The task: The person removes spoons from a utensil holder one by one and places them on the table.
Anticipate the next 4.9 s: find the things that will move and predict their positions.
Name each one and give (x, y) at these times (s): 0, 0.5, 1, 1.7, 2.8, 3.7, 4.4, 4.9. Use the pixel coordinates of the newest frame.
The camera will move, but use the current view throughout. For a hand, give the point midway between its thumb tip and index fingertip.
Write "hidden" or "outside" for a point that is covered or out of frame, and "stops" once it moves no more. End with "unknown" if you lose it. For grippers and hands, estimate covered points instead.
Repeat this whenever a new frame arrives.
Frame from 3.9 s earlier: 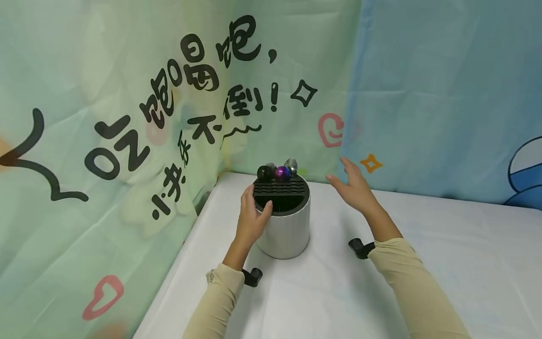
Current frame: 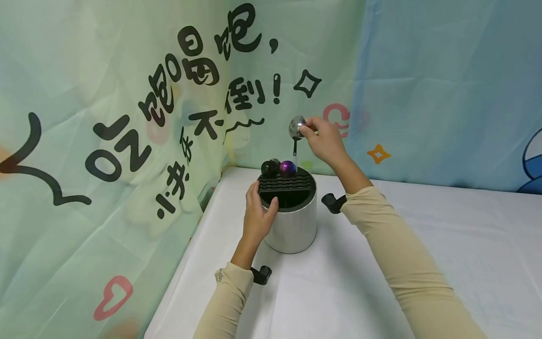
silver spoon with white handle: (296, 140) (298, 136) (311, 132) (336, 149) (359, 205) (352, 240) (347, 261) (344, 266)
right hand: (317, 132) (321, 122) (332, 120) (357, 135) (379, 185) (373, 215) (367, 234) (362, 237)

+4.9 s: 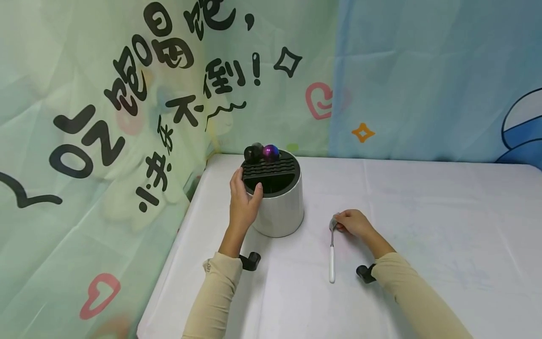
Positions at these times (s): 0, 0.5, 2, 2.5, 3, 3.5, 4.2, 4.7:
right hand: (349, 217) (349, 216) (348, 178) (328, 161) (304, 150) (292, 150) stops

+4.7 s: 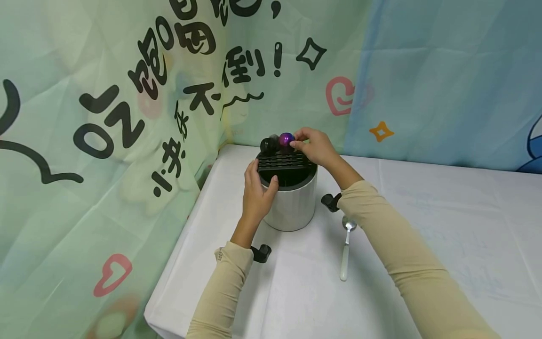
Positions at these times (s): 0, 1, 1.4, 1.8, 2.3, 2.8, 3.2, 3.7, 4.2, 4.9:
iridescent purple spoon: (287, 140) (298, 123) (304, 115) (310, 110) (319, 101) (352, 97) (381, 105) (401, 152) (401, 191) (399, 217)
right hand: (309, 144) (319, 120) (326, 108) (332, 100) (343, 88) (373, 79) (396, 88) (412, 132) (412, 166) (408, 188)

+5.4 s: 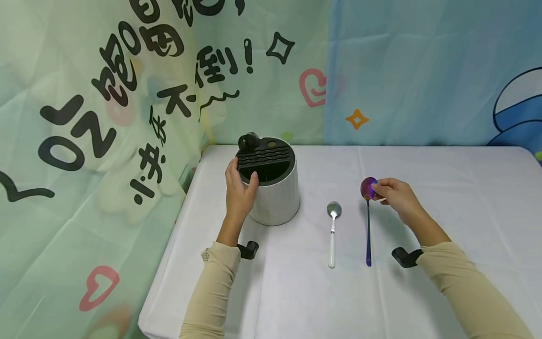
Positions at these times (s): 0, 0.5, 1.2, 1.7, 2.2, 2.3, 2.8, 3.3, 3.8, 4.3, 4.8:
iridescent purple spoon: (368, 217) (364, 226) (362, 235) (364, 237) (357, 245) stops
right hand: (383, 183) (375, 193) (372, 199) (376, 201) (384, 190) (380, 181) (338, 139) (288, 134) (271, 141) (269, 142) (270, 134)

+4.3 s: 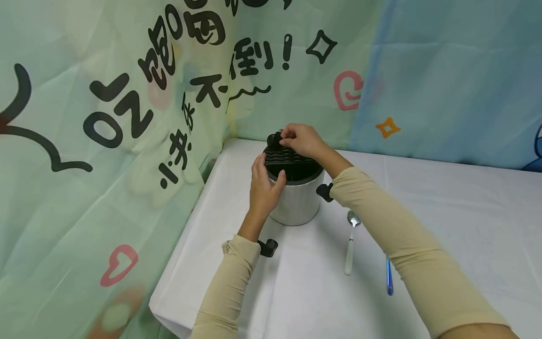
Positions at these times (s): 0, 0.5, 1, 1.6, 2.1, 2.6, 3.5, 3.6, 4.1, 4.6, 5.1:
black spoon: (274, 141) (278, 133) (288, 121) (296, 106) (304, 101) (347, 100) (425, 169) (424, 182) (423, 230) (414, 257) (412, 257)
right hand: (299, 143) (302, 134) (311, 118) (321, 97) (334, 88) (374, 82) (447, 144) (446, 156) (440, 196) (428, 221) (424, 222)

